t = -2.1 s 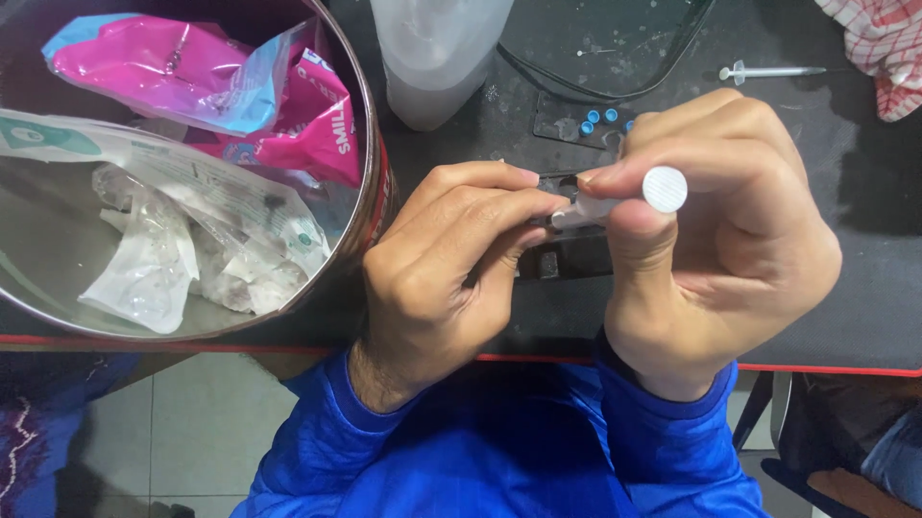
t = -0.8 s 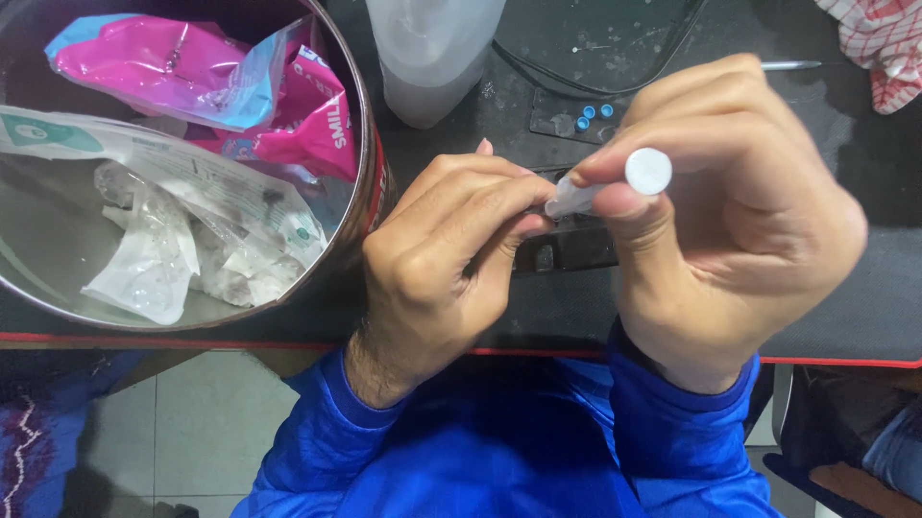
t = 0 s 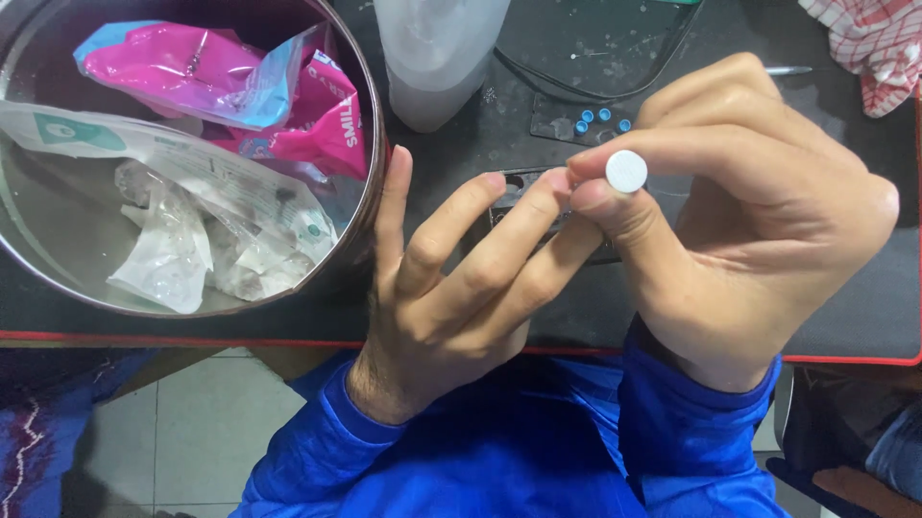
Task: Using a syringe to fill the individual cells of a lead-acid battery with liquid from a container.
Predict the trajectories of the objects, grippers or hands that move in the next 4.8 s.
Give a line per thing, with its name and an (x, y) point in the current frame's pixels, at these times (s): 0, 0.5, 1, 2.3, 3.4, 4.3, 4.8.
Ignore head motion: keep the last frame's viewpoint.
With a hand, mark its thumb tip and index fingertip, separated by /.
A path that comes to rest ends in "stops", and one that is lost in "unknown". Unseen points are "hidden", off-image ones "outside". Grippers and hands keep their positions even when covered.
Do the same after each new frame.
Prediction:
clear syringe with blue needle hub: (591, 191) (601, 182) (591, 183) (591, 180) (607, 172) (610, 175) (587, 191)
left hand: (548, 245)/(600, 209) (563, 233)/(602, 202) (567, 236)/(595, 203) (577, 244)/(597, 212) (590, 264)/(605, 201) (591, 272)/(606, 204) (583, 261)/(598, 208)
right hand: (571, 150)/(581, 162) (563, 159)/(583, 161) (563, 159)/(581, 149) (595, 152)/(600, 164) (622, 143)/(641, 146) (639, 127)/(656, 127) (580, 168)/(581, 164)

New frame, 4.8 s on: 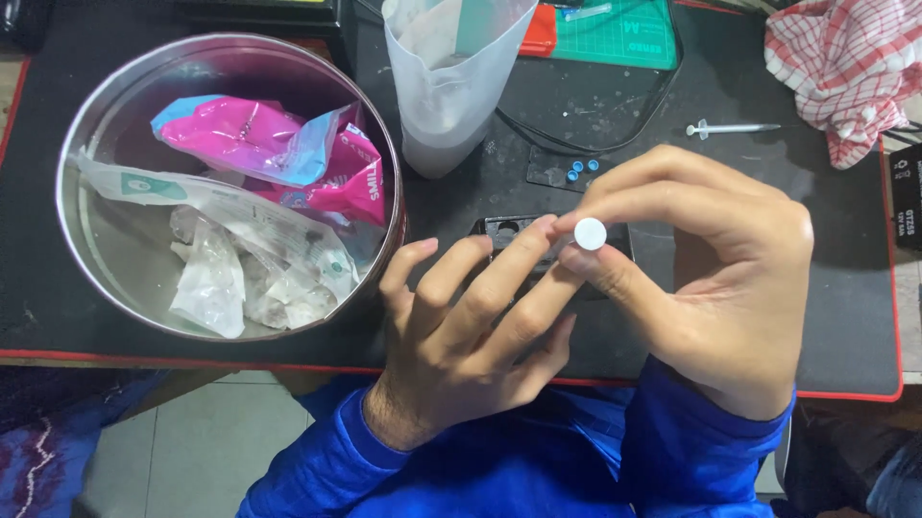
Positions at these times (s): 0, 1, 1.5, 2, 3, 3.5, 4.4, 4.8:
clear syringe with blue needle hub: (569, 240) (548, 243) (684, 221) (295, 287) (135, 321) (150, 319) (177, 276) (226, 256)
round metal tin holding wrappers: (230, 187) (230, 187) (246, 200) (275, 194) (294, 189) (280, 192) (213, 185) (213, 185)
left hand: (568, 297)/(579, 254) (496, 425)/(460, 402) (351, 337)/(55, 236) (350, 352)/(90, 240) (348, 355)/(100, 237) (302, 380)/(73, 243) (202, 281)/(137, 270) (217, 240)/(162, 255)
right hand: (561, 224)/(563, 219) (550, 242)/(543, 234) (673, 237)/(646, 210) (355, 513)/(496, 388) (169, 348)/(219, 296) (220, 338)/(213, 322) (116, 344)/(226, 150) (238, 262)/(292, 164)

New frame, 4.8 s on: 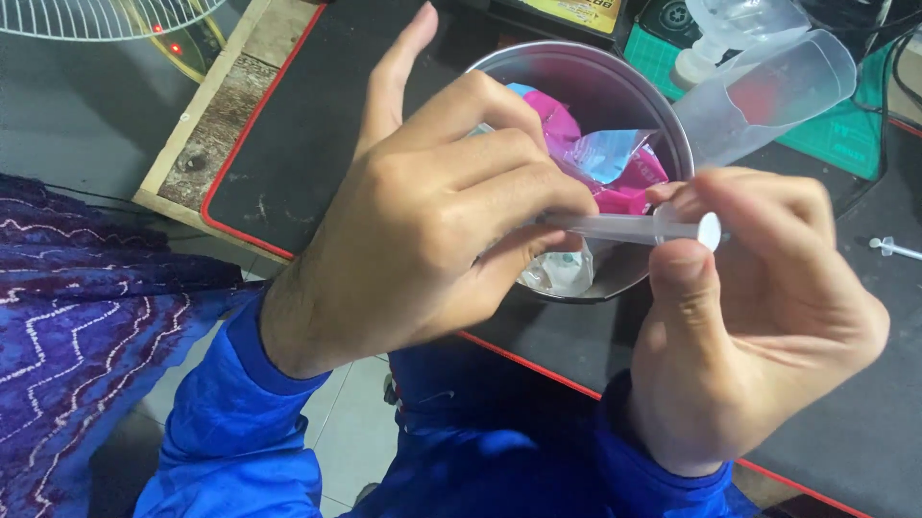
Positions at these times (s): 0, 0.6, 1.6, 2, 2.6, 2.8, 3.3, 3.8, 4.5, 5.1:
clear syringe with blue needle hub: (619, 229) (638, 245) (609, 234) (569, 209) (733, 283) outside outside (915, 303) (872, 294) (866, 294)
left hand: (592, 212)/(576, 212) (568, 203)/(566, 228) (554, 199)/(552, 220) (547, 193)/(539, 215) (736, 262)/(736, 244) outside (714, 382)/(692, 284) (734, 368)/(701, 236) (724, 375)/(701, 240) (698, 309)/(740, 262)
right hand: (667, 239)/(712, 176) (773, 279)/(751, 230) (698, 234)/(770, 269) (580, 212)/(598, 239) (758, 308)/(778, 242) outside outside outside outside/(879, 294) (921, 302)/(858, 282)

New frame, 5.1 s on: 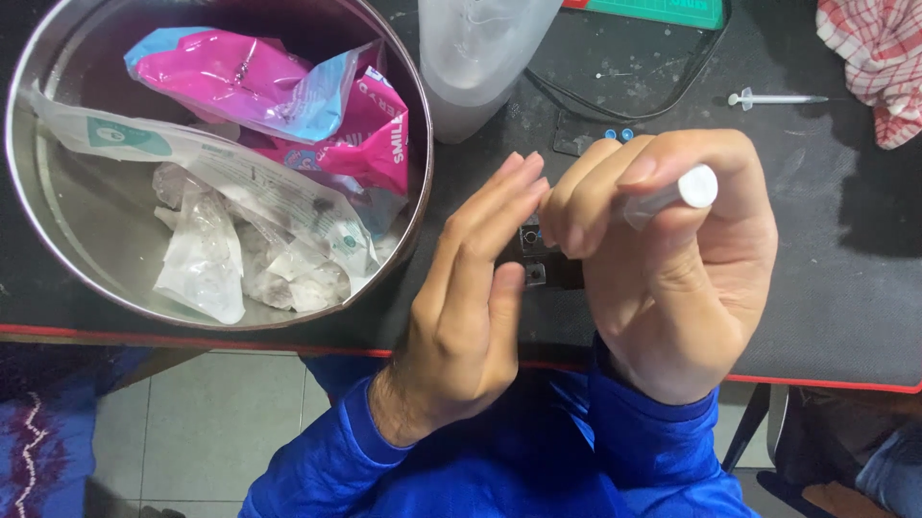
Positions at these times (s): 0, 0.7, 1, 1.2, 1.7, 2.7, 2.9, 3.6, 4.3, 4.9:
clear syringe with blue needle hub: (637, 210) (596, 222) (594, 221) (596, 219) (601, 217) (599, 226) (596, 223) (596, 223) (610, 217) (614, 218)
left hand: (509, 262)/(532, 192) (556, 243)/(569, 209) (551, 240)/(567, 214) (540, 233)/(564, 211) (554, 235)/(569, 213) (550, 240)/(570, 221) (555, 243)/(573, 216) (543, 240)/(568, 213) (579, 276)/(610, 236) (543, 287)/(615, 232)
right hand: (686, 209)/(634, 191) (620, 221)/(583, 192) (625, 214)/(588, 188) (627, 215)/(595, 181) (642, 200)/(619, 179) (635, 202)/(643, 189) (615, 187)/(635, 198) (613, 180)/(658, 195) (612, 167)/(648, 194) (635, 149)/(679, 176)

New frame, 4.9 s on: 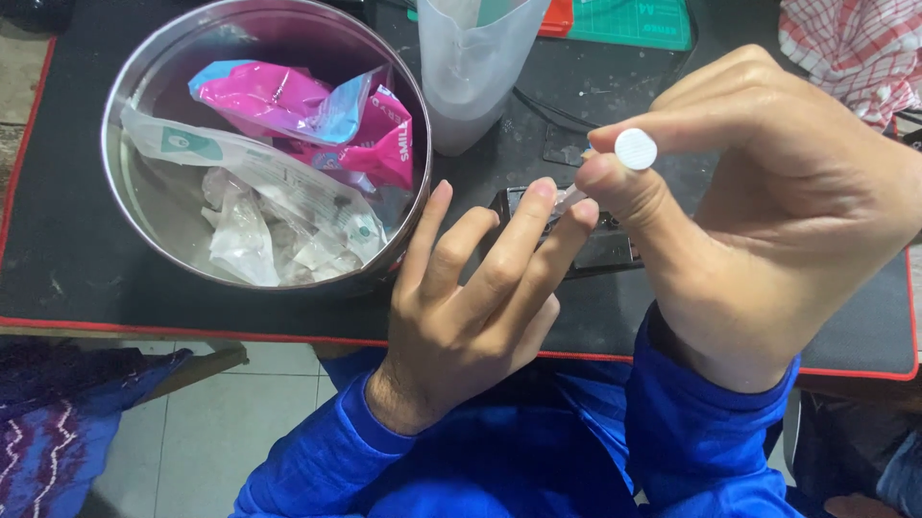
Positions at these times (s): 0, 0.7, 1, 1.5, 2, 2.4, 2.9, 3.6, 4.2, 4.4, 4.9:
clear syringe with blue needle hub: (575, 193) (569, 196) (567, 197) (587, 182) (540, 193) (692, 181) (379, 204) (158, 209) (176, 219) (182, 224) (232, 198)
round metal tin holding wrappers: (267, 147) (267, 147) (267, 147) (267, 147) (267, 147) (288, 153) (302, 149) stops
left hand: (525, 259)/(580, 208) (543, 267)/(576, 224) (544, 253)/(578, 215) (569, 278)/(585, 214) (337, 305)/(22, 224) (374, 298)/(132, 165) (373, 303)/(142, 174) stops
right hand: (581, 133)/(617, 152) (569, 197)/(562, 170) (564, 172)/(563, 181) (613, 128)/(600, 128) (558, 171)/(529, 173) (838, 260)/(776, 271) (493, 277)/(536, 283) (153, 211)/(250, 157) (232, 228)/(269, 198) (250, 225)/(267, 201) (298, 192)/(290, 135)

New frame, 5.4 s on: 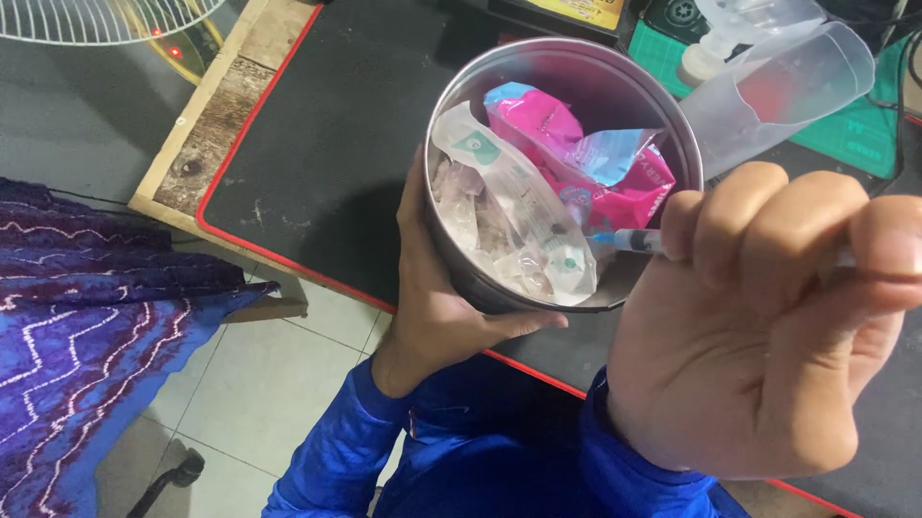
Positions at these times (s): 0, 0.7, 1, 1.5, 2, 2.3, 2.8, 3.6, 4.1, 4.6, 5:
clear syringe with blue needle hub: (735, 249) (753, 258) (665, 244) (738, 238) (796, 260) (792, 245) (789, 248) (791, 247) (857, 233) outside outside
round metal tin holding wrappers: (562, 178) (562, 179) (558, 181) (563, 178) (558, 177) (557, 177) (552, 180) (547, 187) (545, 184) (509, 169) (509, 169)
left hand: (558, 333)/(419, 150) (555, 327)/(418, 150) (551, 323)/(414, 149) (550, 321)/(420, 146) (546, 312)/(421, 141) (550, 311)/(424, 137) (559, 307)/(430, 126) (556, 296)/(441, 123) (569, 315)/(427, 143) (675, 428)/(645, 432) (721, 360)/(713, 256)
right hand: (885, 285)/(838, 270) outside/(834, 255) (799, 270)/(798, 246) (874, 257)/(840, 214) (918, 302)/(851, 330) outside/(867, 292) outside/(855, 324) outside/(907, 269) outside unknown

